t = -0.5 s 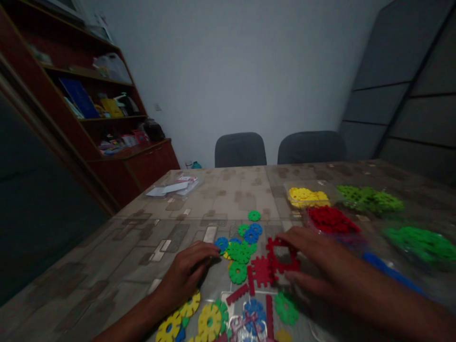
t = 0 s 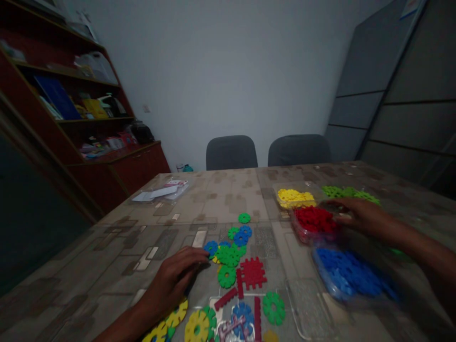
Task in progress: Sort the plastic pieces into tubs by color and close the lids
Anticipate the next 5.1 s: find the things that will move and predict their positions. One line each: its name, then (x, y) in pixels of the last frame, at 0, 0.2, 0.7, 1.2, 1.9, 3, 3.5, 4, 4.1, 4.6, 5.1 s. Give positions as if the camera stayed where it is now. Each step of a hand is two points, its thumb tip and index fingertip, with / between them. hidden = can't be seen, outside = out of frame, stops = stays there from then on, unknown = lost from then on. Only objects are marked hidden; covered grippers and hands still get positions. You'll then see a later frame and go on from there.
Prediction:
bunch of green flower discs: (230, 255) (230, 255) (230, 255) (230, 255) (230, 263) (239, 275) (248, 284) (332, 210) (347, 197) (396, 236) (396, 236)
red toothed strips: (257, 318) (257, 318) (257, 318) (260, 330) (262, 323) hidden (262, 321) stops
left hand: (197, 267)/(209, 266) (197, 265)/(209, 264) (198, 266)/(211, 266) (193, 254)/(202, 245) (228, 268)/(235, 261) (223, 262)/(226, 268) (224, 269)/(232, 272) (225, 275)/(234, 276) (224, 274)/(235, 275) stops
right hand: (330, 217)/(321, 208) (329, 217)/(320, 216) (259, 302)/(254, 315) (264, 323)/(259, 328) (281, 315)/(266, 327) (245, 281)/(241, 283) (255, 288)/(254, 295) unknown

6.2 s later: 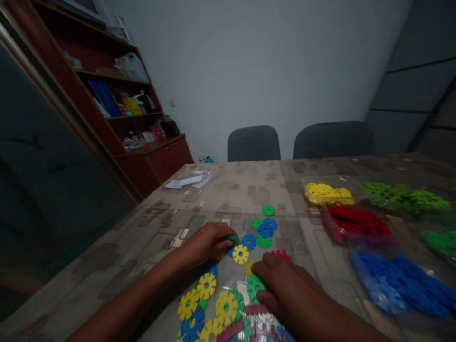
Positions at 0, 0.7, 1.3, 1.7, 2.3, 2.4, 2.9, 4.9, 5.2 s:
large green flower disc: (256, 287) (265, 292) (265, 272) (340, 225) outside hidden hidden hidden hidden
small green flower disc: (234, 240) (239, 249) (237, 256) (239, 256) (239, 256) (239, 256) (239, 255) (244, 258) (244, 258)
left hand: (234, 243)/(238, 244) (240, 248)/(240, 246) (238, 259)/(245, 248) (238, 261)/(247, 250) (237, 264)/(248, 250) (237, 264)/(249, 249) (237, 263)/(248, 249) (238, 330)/(242, 316) (243, 305)/(254, 304)
right hand: (269, 299)/(255, 282) (277, 303)/(263, 283) (277, 279)/(279, 287) (349, 224)/(341, 226) outside outside/(453, 208) (387, 181)/(383, 188) unknown

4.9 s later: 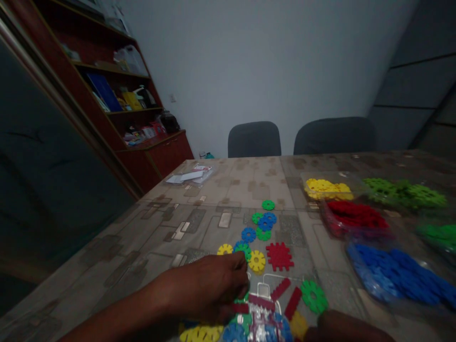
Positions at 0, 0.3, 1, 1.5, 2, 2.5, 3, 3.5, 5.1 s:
red toothed strips: (280, 289) (280, 289) (286, 284) (348, 209) hidden hidden hidden hidden hidden
large blue flower disc: (279, 330) (279, 330) (279, 330) (279, 330) (279, 330) (279, 330) (279, 330) (279, 330) (244, 304)
small green flower disc: (242, 251) (242, 251) (242, 251) (242, 251) (242, 251) (240, 238) stops
left hand: (237, 315)/(241, 302) (241, 292)/(252, 292) (231, 308)/(253, 289) (234, 294)/(255, 280) (230, 264)/(244, 243) (242, 247)/(244, 239) (237, 331)/(245, 314) (239, 335)/(251, 314) (230, 261)/(240, 248)

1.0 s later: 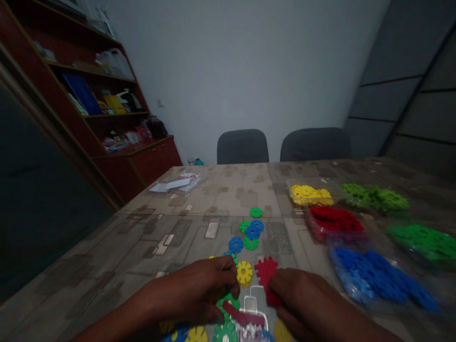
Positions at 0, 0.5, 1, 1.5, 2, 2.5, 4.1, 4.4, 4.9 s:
red toothed strips: (272, 295) (328, 214) hidden hidden hidden hidden hidden hidden hidden
large blue flower disc: outside outside outside outside outside outside (230, 323) (260, 315) outside
small green flower disc: (231, 258) (231, 258) (231, 258) (227, 249) (227, 245) stops
left hand: (216, 328)/(239, 304) (219, 312)/(241, 294) (216, 278)/(231, 254) (229, 259)/(231, 249) outside/(230, 334) outside/(236, 333) (216, 275)/(226, 260) stops
right hand: (287, 306)/(277, 309) (340, 209)/(328, 209) (303, 299)/(284, 301) (293, 333)/(277, 326) (287, 326)/(279, 326) (277, 336)/(266, 332) (246, 338)/(224, 306) (271, 332)/(250, 318) outside

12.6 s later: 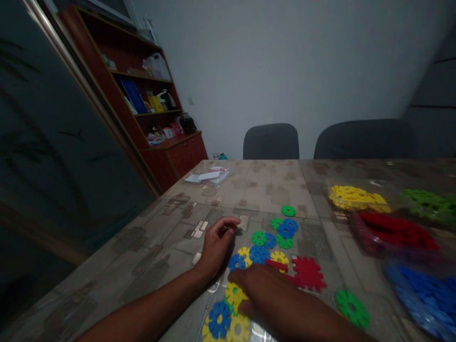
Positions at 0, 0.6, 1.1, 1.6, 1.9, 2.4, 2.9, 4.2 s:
large yellow flower disc: (234, 294) (276, 264) (280, 266) (281, 269) (295, 259) (385, 185) (354, 196) hidden
small yellow flower disc: (279, 260) hidden hidden (281, 261) (294, 255) (383, 184) hidden hidden
left hand: (234, 231)/(238, 224) (236, 231)/(241, 228) (238, 232)/(242, 230) (238, 232)/(243, 231) (239, 232)/(243, 232) (239, 232)/(242, 232) (243, 234)/(248, 232) (249, 252)/(253, 250)
right hand: (247, 313)/(229, 281) (280, 268)/(271, 267) (286, 271)/(271, 266) (284, 281)/(271, 262) (297, 262)/(290, 259) (376, 180)/(376, 185) (365, 201)/(352, 200) (254, 331)/(264, 334)

